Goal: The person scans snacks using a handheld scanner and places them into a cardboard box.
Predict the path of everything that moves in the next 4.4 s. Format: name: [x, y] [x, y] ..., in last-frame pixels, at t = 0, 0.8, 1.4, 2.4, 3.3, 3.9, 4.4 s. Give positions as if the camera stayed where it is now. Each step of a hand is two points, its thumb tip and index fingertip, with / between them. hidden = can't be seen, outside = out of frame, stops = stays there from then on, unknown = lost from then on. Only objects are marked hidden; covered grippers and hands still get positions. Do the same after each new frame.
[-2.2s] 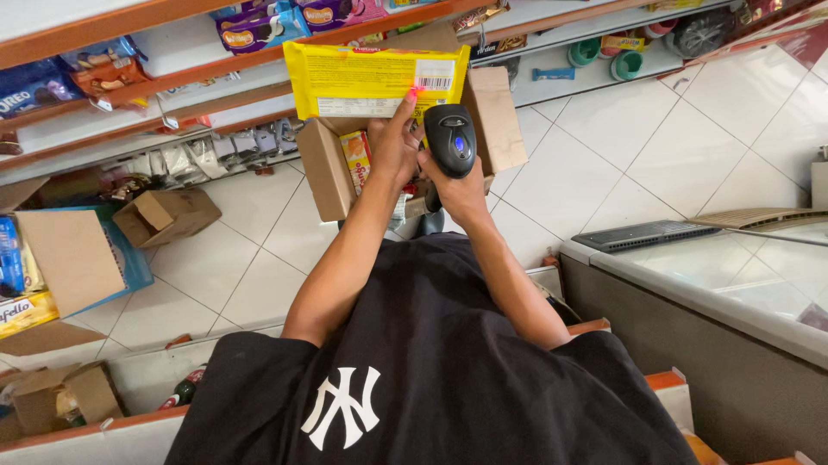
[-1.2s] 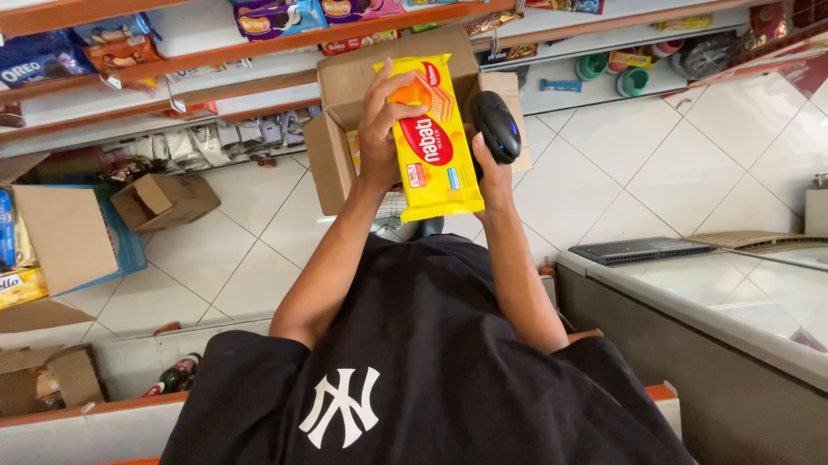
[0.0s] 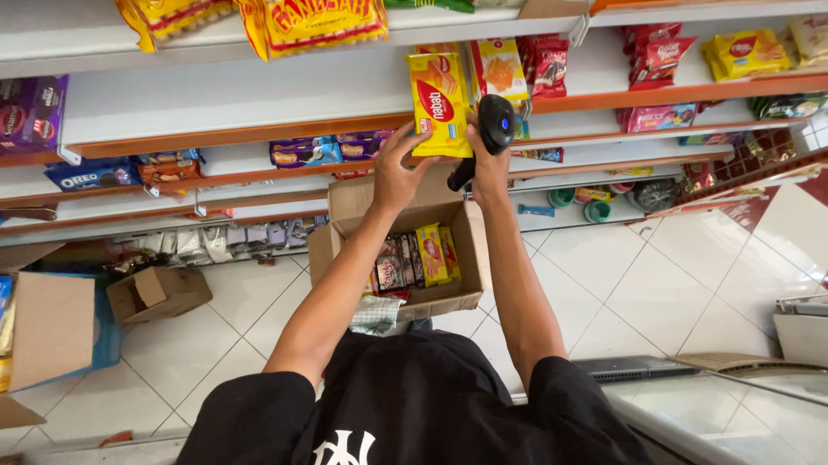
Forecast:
black handheld barcode scanner: [494, 125] [485, 108] [490, 119] [443, 283] [402, 276] [412, 277] [444, 279]
yellow Nabati wafer pack: [440, 103] [440, 76] [439, 78] hidden hidden hidden hidden
yellow Nabati wafer pack: [432, 254] [432, 254] [432, 254] [432, 254] [420, 254] [424, 253] [407, 254]
left hand: [435, 159]/[427, 132] [441, 115]/[432, 96] [440, 109]/[427, 83] [411, 275]/[412, 267] [427, 269]/[421, 267] [421, 263]/[421, 258] [394, 261]/[399, 255]
right hand: [469, 131]/[476, 115] [456, 120]/[477, 109] [460, 126]/[481, 118] [426, 276]/[433, 275] [405, 281]/[416, 268] [406, 282]/[417, 271] [424, 274]/[431, 272]

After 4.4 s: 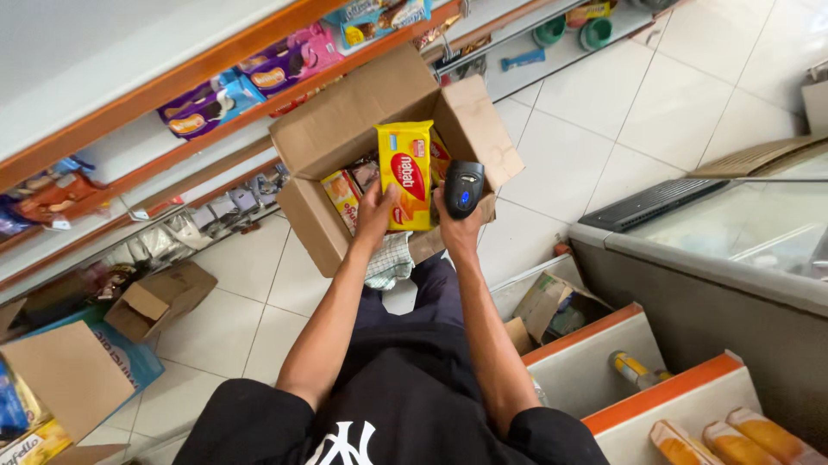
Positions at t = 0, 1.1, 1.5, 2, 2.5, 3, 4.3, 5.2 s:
black handheld barcode scanner: [463, 189] [501, 154] [518, 141] [513, 129] [521, 134] [470, 165] [513, 3] outside
yellow Nabati wafer pack: [406, 174] [439, 170] [386, 136] [389, 135] [380, 125] [378, 117] [423, 7] outside
left hand: [393, 189]/[394, 178] [439, 176]/[435, 152] [398, 152]/[369, 123] [420, 153]/[376, 129] [408, 133]/[393, 119] [410, 125]/[393, 107] [453, 138]/[414, 64] outside
right hand: [437, 193]/[443, 186] [468, 178]/[473, 160] [474, 160]/[487, 133] [470, 147]/[484, 127] [483, 151]/[486, 143] [440, 188]/[440, 184] [475, 39]/outside outside

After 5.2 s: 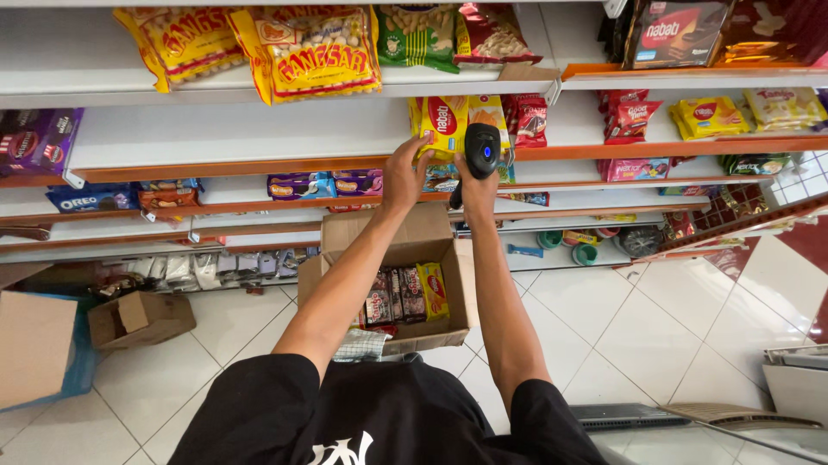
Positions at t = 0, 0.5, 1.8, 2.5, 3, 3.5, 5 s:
black handheld barcode scanner: [481, 151] [483, 144] [424, 327] [401, 313] [407, 315] [434, 321] [359, 327]
yellow Nabati wafer pack: [433, 289] [433, 289] [433, 289] [429, 285] [427, 284] [388, 292] [241, 302]
left hand: [431, 154]/[428, 134] [433, 155]/[424, 139] [408, 319]/[408, 314] [426, 305]/[417, 313] [418, 301]/[411, 301] [385, 313]/[381, 303] [284, 293]/[290, 275]
right hand: [456, 157]/[460, 155] [457, 149]/[468, 149] [413, 320]/[429, 309] [408, 326]/[414, 302] [406, 329]/[419, 308] [412, 323]/[419, 318] [329, 332]/[343, 324]

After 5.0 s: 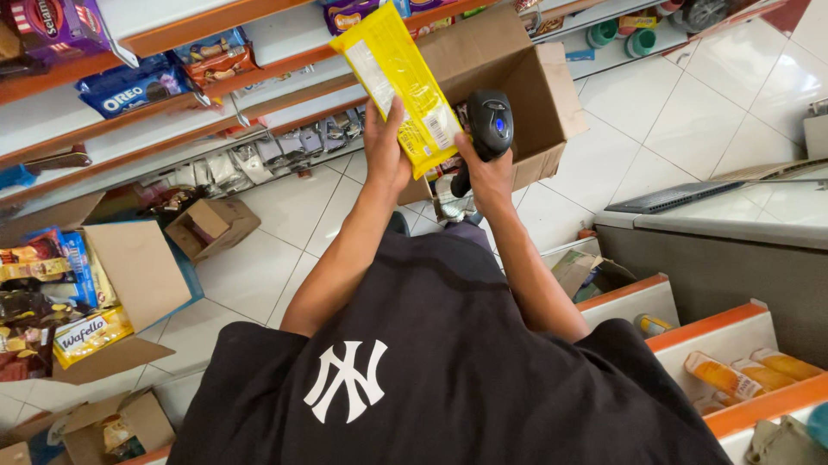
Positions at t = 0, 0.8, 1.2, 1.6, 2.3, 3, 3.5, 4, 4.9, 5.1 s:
black handheld barcode scanner: [489, 125] [523, 106] [501, 125] [465, 141] [508, 142] [601, 78] outside outside outside [592, 89]
yellow Nabati wafer pack: [399, 90] [415, 95] [400, 79] [397, 80] [447, 120] [553, 45] outside outside outside hidden
left hand: [403, 104]/[396, 87] [432, 115]/[423, 99] [423, 97]/[419, 82] [420, 98]/[410, 84] [452, 113]/[436, 97] [539, 58]/[538, 11] outside outside outside [468, 89]/[472, 80]
right hand: [458, 139]/[467, 129] [479, 125]/[493, 114] [470, 136]/[472, 133] [436, 154]/[437, 158] [480, 148]/[483, 142] [565, 99]/[572, 71] outside outside outside [577, 85]/[567, 80]

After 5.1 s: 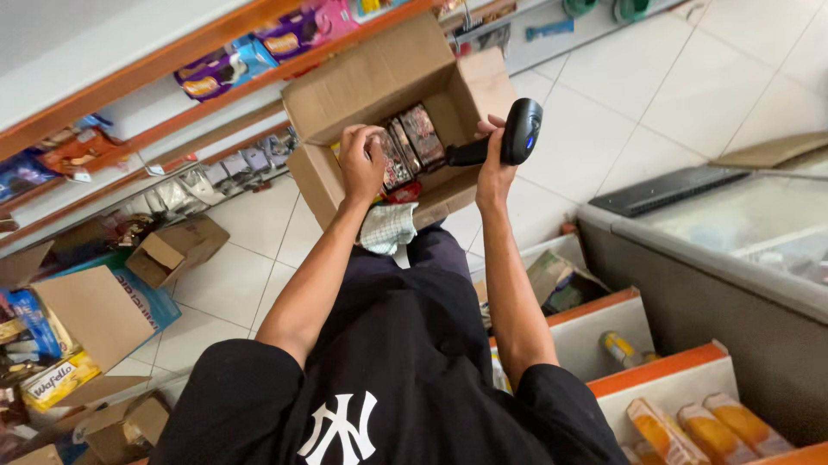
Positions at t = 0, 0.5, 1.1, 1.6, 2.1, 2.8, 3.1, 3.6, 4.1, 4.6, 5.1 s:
black handheld barcode scanner: [519, 132] [436, 188] [420, 176] [430, 168] [459, 200] [442, 271] [459, 288] [475, 294] [572, 267] [603, 212] [584, 206]
yellow and white Tango wafer pack: [339, 155] [362, 171] [385, 185] [388, 176] [395, 186] [393, 240] [408, 267] [424, 279] [493, 288] [539, 243] [535, 168]
left hand: [374, 136]/[377, 128] [386, 185]/[371, 177] [393, 190]/[372, 195] [400, 182]/[388, 177] [389, 196]/[393, 195] [395, 250]/[406, 224] [397, 267]/[411, 250] [433, 267]/[423, 242] [512, 257]/[499, 244] [535, 221]/[530, 205] [497, 161]/[489, 162]
right hand: [499, 130]/[492, 118] [421, 192]/[420, 192] [411, 182]/[406, 187] [420, 173]/[415, 176] [438, 210]/[445, 201] [408, 278]/[416, 263] [425, 289]/[437, 277] [434, 295]/[445, 291] [524, 265]/[540, 256] [552, 227]/[571, 222] [550, 219]/[552, 209]

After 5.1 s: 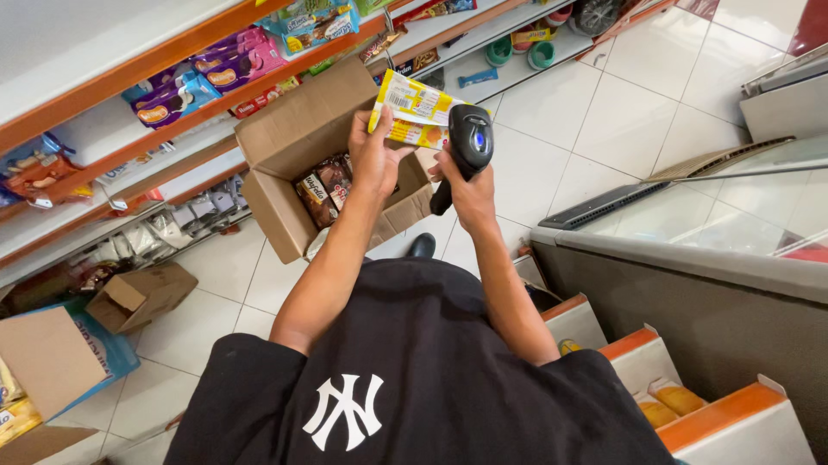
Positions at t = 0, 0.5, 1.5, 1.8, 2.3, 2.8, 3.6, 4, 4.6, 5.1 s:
black handheld barcode scanner: [470, 139] [427, 151] [421, 155] [422, 154] [451, 134] [448, 114] [492, 43] outside outside outside
yellow and white Tango wafer pack: [420, 112] [443, 107] [424, 109] [431, 108] [410, 109] [385, 104] outside outside outside outside
left hand: [384, 111]/[381, 116] [393, 108]/[391, 117] [382, 111]/[386, 112] [382, 113]/[386, 112] [377, 121]/[380, 119] [402, 178]/[390, 166] [411, 46]/[379, 0] outside outside outside
right hand: [441, 157]/[444, 149] [401, 169]/[399, 175] [397, 173]/[397, 172] [396, 173]/[395, 175] [429, 146]/[426, 142] [423, 143]/[426, 121] [453, 54]/[469, 39] outside outside outside

